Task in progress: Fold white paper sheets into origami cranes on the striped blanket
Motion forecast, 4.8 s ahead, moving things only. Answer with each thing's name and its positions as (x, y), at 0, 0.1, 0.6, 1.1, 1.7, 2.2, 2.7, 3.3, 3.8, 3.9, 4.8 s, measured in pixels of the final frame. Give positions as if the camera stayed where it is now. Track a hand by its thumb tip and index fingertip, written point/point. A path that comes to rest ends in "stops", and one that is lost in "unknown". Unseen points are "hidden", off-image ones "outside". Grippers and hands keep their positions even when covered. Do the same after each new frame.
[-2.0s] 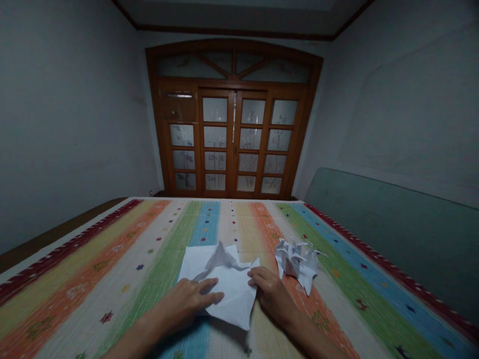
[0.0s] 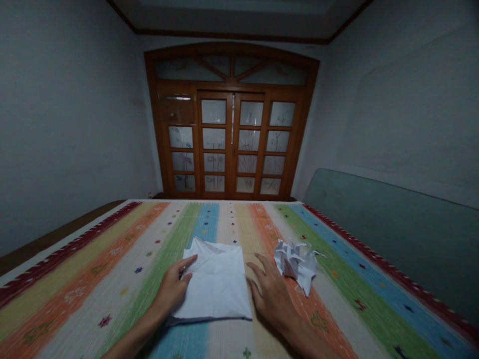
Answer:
creased white paper sheet: (214, 280) (212, 280) (215, 277) (212, 278) (203, 274) stops
white origami crane paper: (284, 259) (284, 259) (281, 259) (279, 263) (229, 290) (225, 291) (225, 282) (227, 287) (237, 280) (233, 290) (228, 309)
left hand: (191, 273)/(198, 257) (187, 277)/(196, 259) (206, 286)/(213, 272) (211, 300)/(219, 277) (211, 298)/(226, 274) (205, 288)/(215, 267) (205, 282)/(213, 277) (210, 295)/(225, 296) (228, 321)/(244, 311) (224, 304)/(231, 291) (227, 289)/(222, 299)
right hand: (257, 280)/(247, 267) (265, 273)/(253, 259) (289, 264)/(279, 256) (282, 261)/(272, 261) (249, 281)/(246, 294) (250, 295)/(244, 302) (251, 291)/(235, 287) (233, 309)/(229, 293) (237, 281)/(241, 284) (235, 283)/(238, 286) (233, 290)/(230, 299)

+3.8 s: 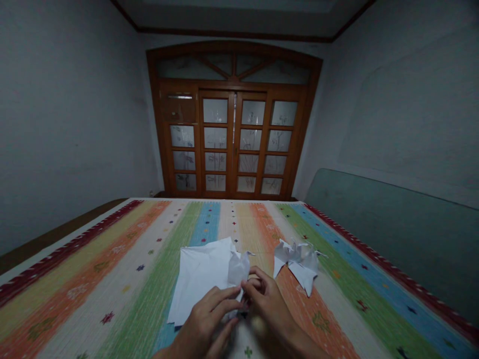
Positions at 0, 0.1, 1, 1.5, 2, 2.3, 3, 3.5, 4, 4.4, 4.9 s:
white origami crane paper: (239, 279) (235, 289) (231, 307) (234, 314) (237, 315) (232, 313) (229, 301) (230, 300) (234, 303) (232, 308) (230, 307)
left hand: (229, 320)/(246, 309) (226, 302)/(233, 290) (229, 288)/(224, 298) (237, 302)/(235, 295) (229, 298)/(230, 301) (230, 287)/(224, 292) (232, 296)/(222, 273) (231, 296)/(223, 297) (236, 301)/(228, 301) (235, 311)/(237, 303) (232, 306)/(238, 292)
right hand: (239, 280)/(243, 283) (237, 281)/(240, 285) (235, 289)/(232, 298) (236, 291)/(240, 299) (235, 288)/(244, 296) (236, 294)/(235, 279) (227, 302)/(232, 305) (232, 297)/(238, 284) (231, 303)/(232, 294) (234, 313)/(231, 300) (226, 309)/(228, 302)

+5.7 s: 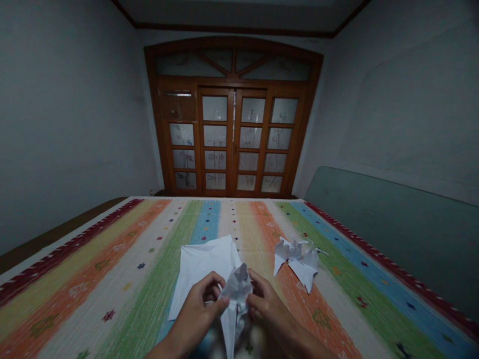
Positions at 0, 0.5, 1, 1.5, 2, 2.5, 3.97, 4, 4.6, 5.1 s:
left hand: (237, 298)/(227, 296) (230, 288)/(226, 295) (230, 289)/(228, 298) (235, 318)/(239, 316) (209, 312)/(227, 311) (215, 303)/(230, 291) (231, 293)/(233, 282) (231, 294)/(233, 281) (224, 288)/(232, 266) (226, 291)/(232, 267)
right hand: (241, 300)/(235, 287) (229, 305)/(228, 296) (230, 304)/(230, 299) (233, 306)/(224, 291) (231, 308)/(239, 297) (251, 312)/(241, 298) (240, 297)/(250, 294) (240, 299)/(250, 294) (245, 289)/(240, 269) (239, 287)/(239, 279)

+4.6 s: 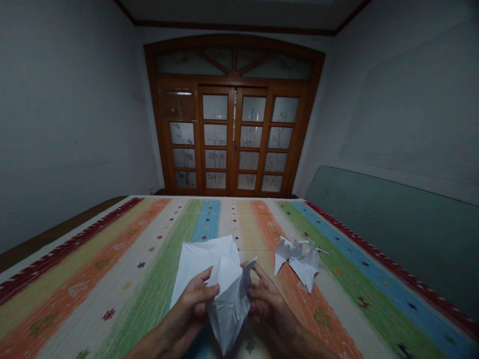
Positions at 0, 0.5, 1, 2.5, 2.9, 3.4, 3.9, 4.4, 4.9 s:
left hand: (225, 289)/(232, 266) (227, 291)/(233, 267) (216, 268)/(217, 255) (189, 265)/(197, 260) (204, 278)/(206, 259) (207, 285)/(210, 261) (208, 286)/(206, 259) unknown
right hand: (246, 289)/(240, 268) (240, 287)/(240, 279) (256, 270)/(255, 276) (235, 310)/(227, 289) (237, 304)/(226, 291) (221, 286)/(213, 267) (221, 257)/(223, 242) (241, 270)/(238, 253) (266, 253)/(256, 245)

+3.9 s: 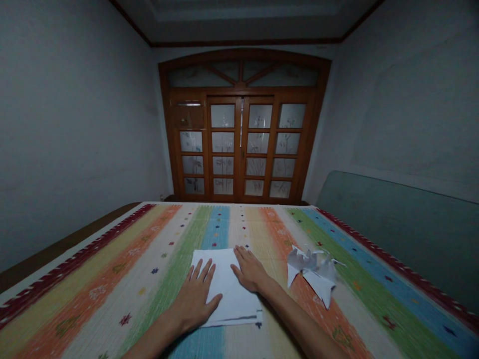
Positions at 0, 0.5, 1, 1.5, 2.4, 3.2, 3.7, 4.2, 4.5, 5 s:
white origami crane paper: (224, 285) (230, 284) (219, 275) stops
white origami crane paper: (297, 263) (297, 263) (297, 263) (298, 265) (250, 289) (242, 287) (240, 290) (245, 300) (244, 299) (244, 304)
right hand: (232, 266)/(233, 250) (253, 280)/(249, 262) (278, 263)/(268, 253) (300, 260)/(289, 248) (248, 282)/(251, 284) (245, 281)/(247, 272) (240, 290)/(241, 286) (243, 290)/(243, 274) (240, 293)/(242, 274) (237, 297)/(242, 295)

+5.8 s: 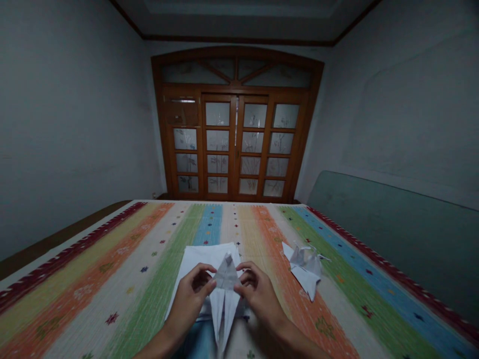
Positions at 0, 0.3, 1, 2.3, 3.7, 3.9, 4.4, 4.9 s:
white origami crane paper: (225, 293) (229, 295) (224, 294) (223, 294) (225, 302) (225, 304) (231, 298) (219, 299)
left hand: (218, 281)/(216, 275) (221, 285)/(222, 282) (223, 294)/(225, 268) (224, 291)/(226, 287) (227, 293)/(216, 296) (223, 293)/(216, 294) (218, 294)/(221, 272) (224, 282)/(220, 283)
right hand: (234, 289)/(235, 274) (238, 281)/(236, 265) (231, 296)/(228, 272) (231, 287)/(234, 277) (232, 297)/(232, 276) (230, 297)/(233, 286) (235, 281)/(240, 270) (226, 295)/(221, 281)

